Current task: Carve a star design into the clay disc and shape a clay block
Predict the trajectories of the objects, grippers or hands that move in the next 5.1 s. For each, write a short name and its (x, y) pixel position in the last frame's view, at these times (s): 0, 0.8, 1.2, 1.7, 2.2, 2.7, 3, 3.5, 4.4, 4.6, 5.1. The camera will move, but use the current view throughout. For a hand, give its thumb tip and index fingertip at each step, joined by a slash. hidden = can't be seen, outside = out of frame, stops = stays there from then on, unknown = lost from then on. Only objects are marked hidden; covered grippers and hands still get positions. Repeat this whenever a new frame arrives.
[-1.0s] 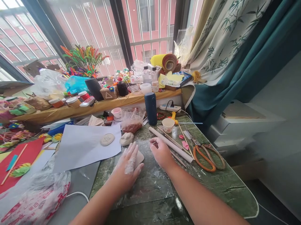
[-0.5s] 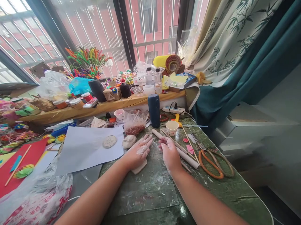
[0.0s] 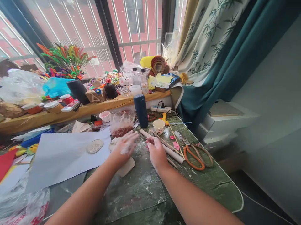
flat square clay block: (126, 167) (126, 167) (126, 167) (127, 163) (126, 164) (105, 152) (123, 167) stops
left hand: (136, 145)/(140, 136) (128, 145)/(133, 141) (130, 146)/(132, 142) (128, 169)/(128, 152) (128, 169)/(128, 155) (112, 156)/(109, 150) (120, 169)/(119, 165) (135, 147)/(135, 146) (128, 145)/(127, 147) (129, 147)/(129, 148) (133, 153)/(130, 156)
right hand: (149, 143)/(147, 139) (149, 142)/(147, 139) (147, 143)/(147, 140) (146, 141)/(143, 143) (136, 151)/(136, 150) (136, 151)/(136, 150) (137, 150)/(138, 149) (147, 142)/(146, 142) (145, 147)/(145, 145) (143, 147)/(143, 145) (142, 148)/(142, 147)

